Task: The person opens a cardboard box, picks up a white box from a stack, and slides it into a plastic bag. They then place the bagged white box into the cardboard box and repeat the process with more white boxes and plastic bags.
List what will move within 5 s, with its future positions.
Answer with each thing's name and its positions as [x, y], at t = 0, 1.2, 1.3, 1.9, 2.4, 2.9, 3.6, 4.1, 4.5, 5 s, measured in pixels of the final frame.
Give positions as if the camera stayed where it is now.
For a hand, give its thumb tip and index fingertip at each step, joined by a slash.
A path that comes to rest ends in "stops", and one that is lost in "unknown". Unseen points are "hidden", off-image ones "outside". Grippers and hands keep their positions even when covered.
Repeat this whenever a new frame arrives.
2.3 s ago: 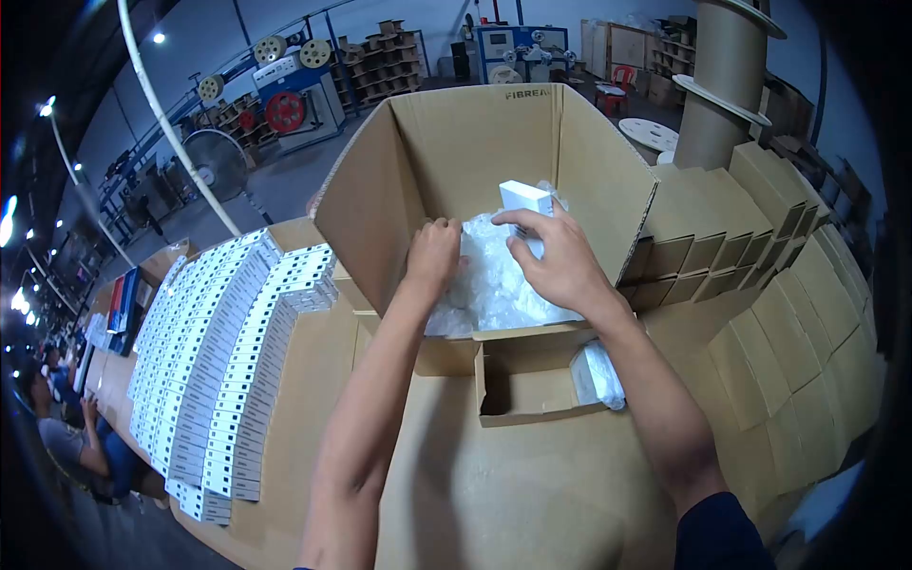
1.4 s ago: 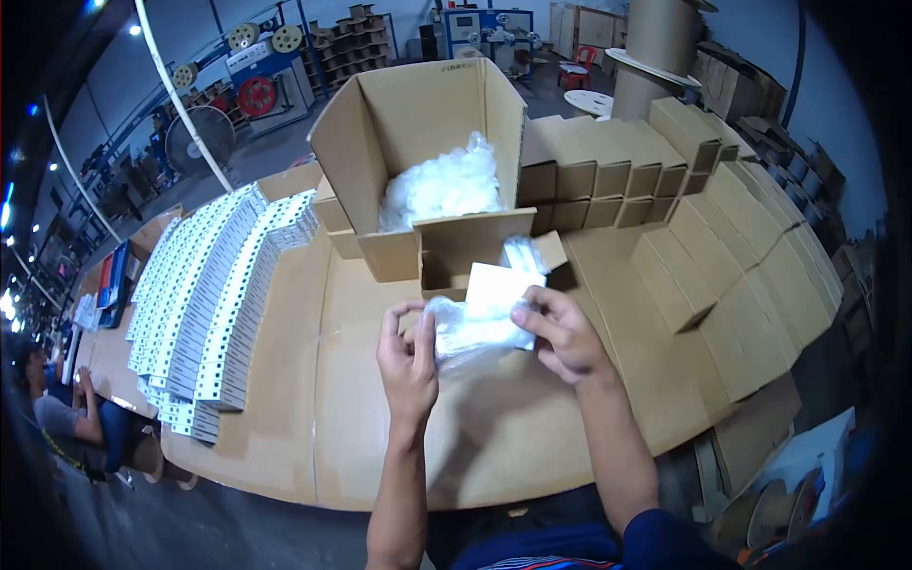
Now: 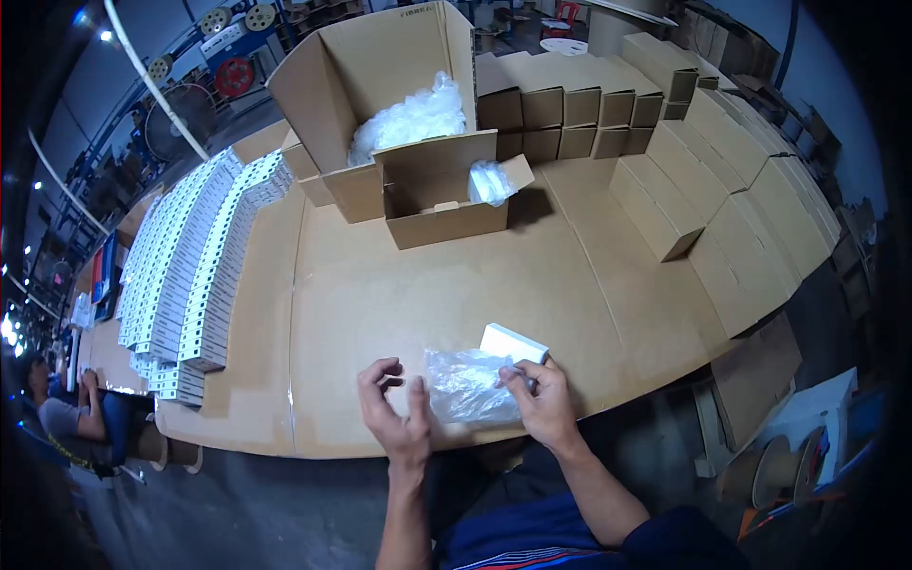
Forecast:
small white box: [512, 353] [515, 359] [529, 348] [488, 370] [475, 351] [468, 347] [475, 354] [457, 360] [477, 367] [474, 378]
clear plastic bag: [467, 385] [452, 369] [462, 386] [460, 403] [465, 392] [482, 393] [479, 388] [458, 375] [476, 374] [472, 378]
left hand: [410, 370]/[406, 370] [475, 387]/[454, 360] [474, 392]/[452, 368] [477, 406]/[459, 379] [485, 405]/[433, 351] [485, 404]/[472, 381] [482, 398]/[465, 371] [425, 374]/[439, 356] [436, 379]/[445, 356] [436, 381]/[445, 357]
right hand: [500, 373]/[498, 376] [507, 385]/[504, 377] [540, 370]/[522, 360] [520, 381]/[506, 371] [481, 384]/[477, 352] [485, 346]/[467, 334] [492, 332]/[495, 318] [503, 354]/[497, 345] [521, 343]/[508, 333] [505, 352]/[489, 355]

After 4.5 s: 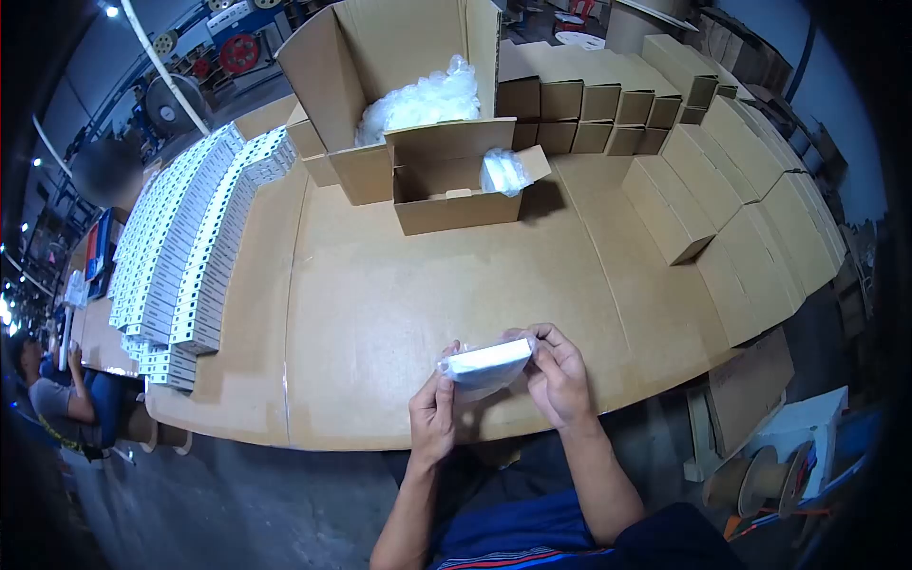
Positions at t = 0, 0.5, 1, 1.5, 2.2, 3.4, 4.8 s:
small white box: [486, 363] [482, 376] [474, 363] [477, 358] [475, 355] [489, 211] [475, 192]
clear plastic bag: [484, 370] [481, 376] [474, 358] [475, 358] [473, 348] [487, 210] [476, 189]
left hand: [443, 374]/[452, 350] [443, 377]/[452, 351] [439, 357]/[452, 349] [455, 356]/[451, 341] [417, 336]/[429, 345] [419, 258]/[398, 213] [345, 240]/[324, 204]
right hand: [534, 341]/[521, 330] [517, 349]/[500, 352] [492, 365]/[490, 329] [499, 365]/[493, 347] [484, 364]/[481, 335] [498, 211]/[506, 199] [399, 190]/[398, 167]

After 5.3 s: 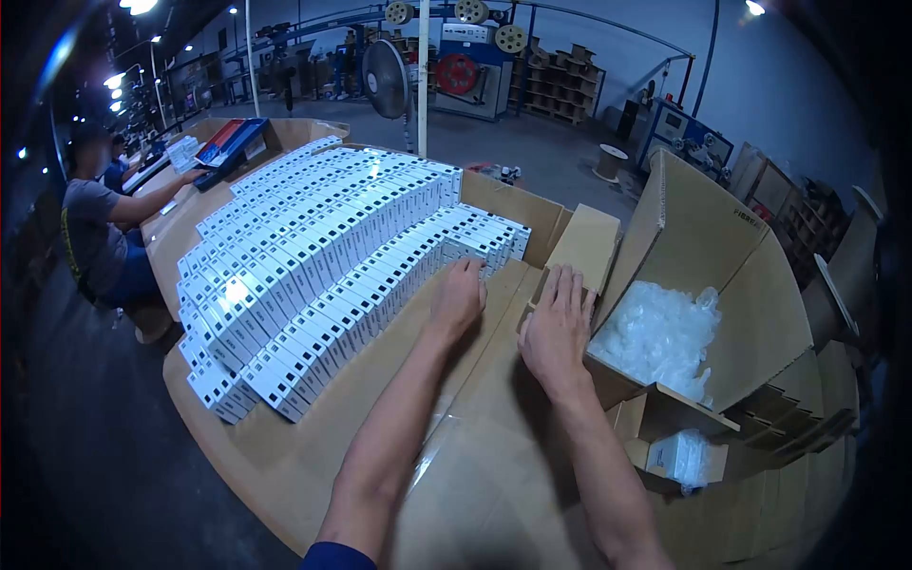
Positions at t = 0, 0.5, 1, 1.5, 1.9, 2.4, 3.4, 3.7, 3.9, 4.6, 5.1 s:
small white box: hidden [463, 254] [527, 339] [762, 328] [766, 314] [760, 323] outside outside outside outside outside
clear plastic bag: hidden hidden hidden hidden [681, 308] [733, 301] outside outside outside outside outside
left hand: [480, 283]/[480, 265] [470, 265]/[470, 258] [508, 385]/[512, 372] [696, 335]/[693, 326] [689, 297]/[680, 289] [716, 300]/[713, 291] outside outside outside outside outside
right hand: [536, 319]/[559, 269] [541, 317]/[558, 269] [532, 369]/[530, 328] [749, 348]/[744, 329] [750, 327]/[752, 304] [738, 333]/[743, 308] outside outside outside outside outside

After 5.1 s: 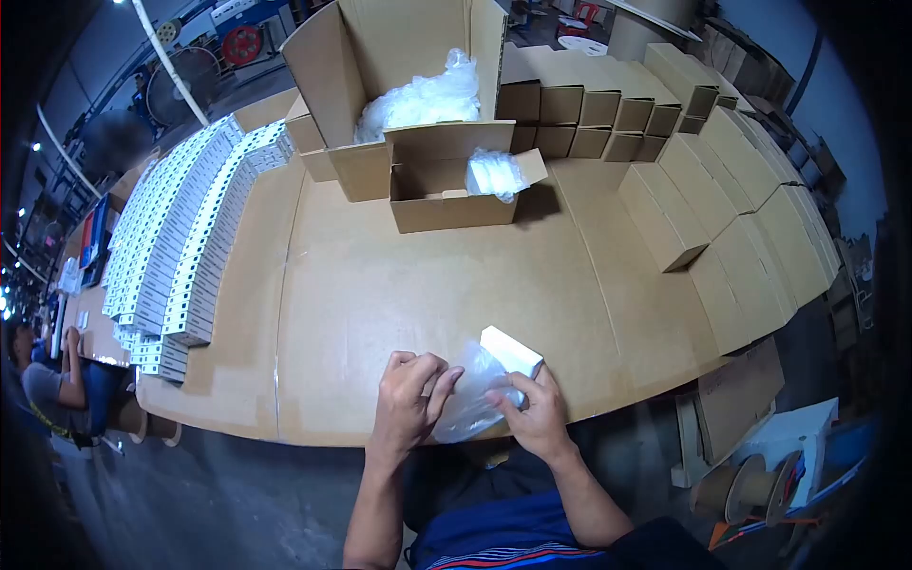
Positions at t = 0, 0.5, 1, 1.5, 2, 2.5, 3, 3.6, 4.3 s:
small white box: [510, 358] [525, 361] [541, 339] [479, 340] [456, 358] [457, 353] [458, 352] [463, 368] [471, 367]
clear plastic bag: [470, 392] [467, 358] [463, 384] [474, 402] [474, 395] [468, 388] [464, 380] [461, 363] [465, 368]
left hand: [455, 370]/[445, 373] [458, 391]/[417, 342] [476, 411]/[453, 385] [482, 416]/[469, 389] [480, 407]/[465, 377] [477, 401]/[458, 367] [420, 367]/[440, 353] [418, 369]/[427, 339] [450, 375]/[452, 354]
right hand: [488, 392]/[498, 387] [497, 387]/[499, 385] [546, 361]/[533, 346] [499, 347]/[504, 325] [493, 356]/[469, 357] [492, 335]/[463, 332] [494, 361]/[497, 332] [504, 354]/[500, 346] [484, 379]/[484, 362]

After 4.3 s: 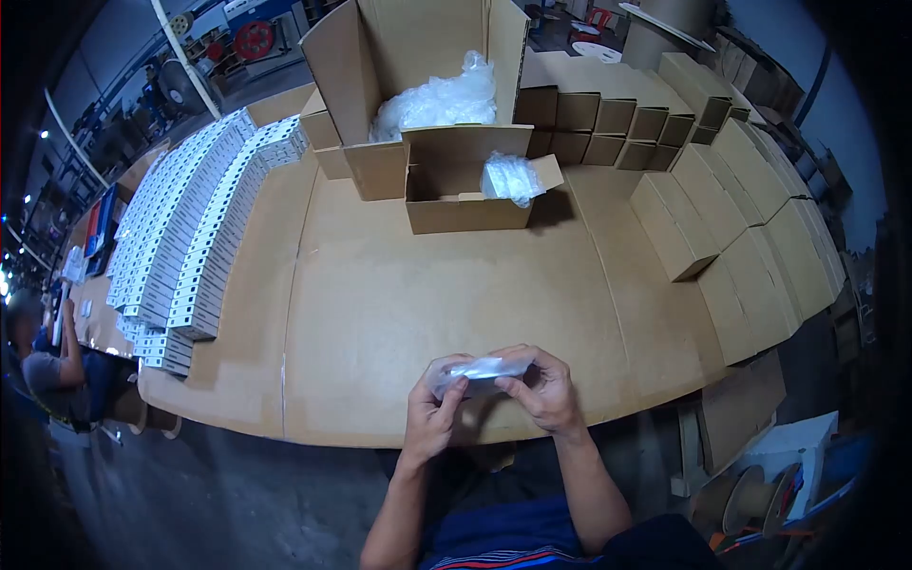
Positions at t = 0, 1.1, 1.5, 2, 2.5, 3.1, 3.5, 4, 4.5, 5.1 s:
small white box: [484, 370] [492, 370] [489, 383] [479, 369] [506, 158] [485, 175] [482, 180] stops
clear plastic bag: [479, 372] [482, 367] [480, 385] [469, 372] [502, 152] [484, 170] [481, 177] stops
left hand: [463, 378]/[465, 357] [446, 374]/[416, 352] [473, 395]/[453, 371] [472, 379]/[451, 345] [428, 270]/[409, 218] [415, 254]/[404, 197] [415, 251]/[404, 195] [299, 210]/[281, 188] [278, 152]/[272, 134] [261, 177]/[253, 167]
right hand: [497, 383]/[498, 366] [496, 386]/[499, 360] [496, 394]/[496, 368] [509, 381]/[509, 366] [519, 179]/[531, 171] [484, 184]/[489, 178] [484, 186]/[488, 189] [302, 188]/[294, 157] [305, 152]/[295, 118] [294, 156]/[287, 120]

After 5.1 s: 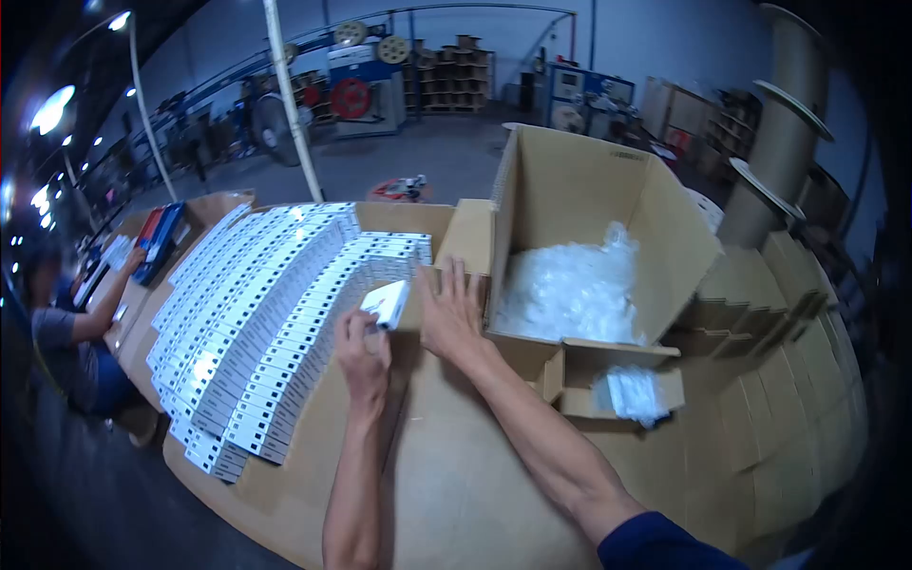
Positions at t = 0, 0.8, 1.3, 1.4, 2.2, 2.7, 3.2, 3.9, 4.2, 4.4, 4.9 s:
small white box: [383, 304] [674, 243] [654, 254] [630, 258] [664, 282] [645, 497] [636, 561] [632, 562] [645, 553] [636, 550] [675, 558]
clear plastic bag: hidden hidden [595, 244] [594, 243] [614, 272] [591, 511] outside outside [586, 562] [580, 562] outside
left hand: [383, 333]/[375, 321] [615, 264]/[615, 252] [582, 230]/[571, 225] [581, 233]/[573, 228] [614, 286]/[598, 277] [551, 539]/[521, 529] outside [588, 560]/[581, 565] [529, 569]/[522, 542] outside/[576, 561] outside
right hand: [424, 316]/[423, 268] [669, 249]/[660, 230] [626, 260]/[636, 245] [597, 263]/[610, 257] [655, 282]/[638, 294] [622, 520]/[623, 520] outside outside outside outside [687, 565]/[715, 538]

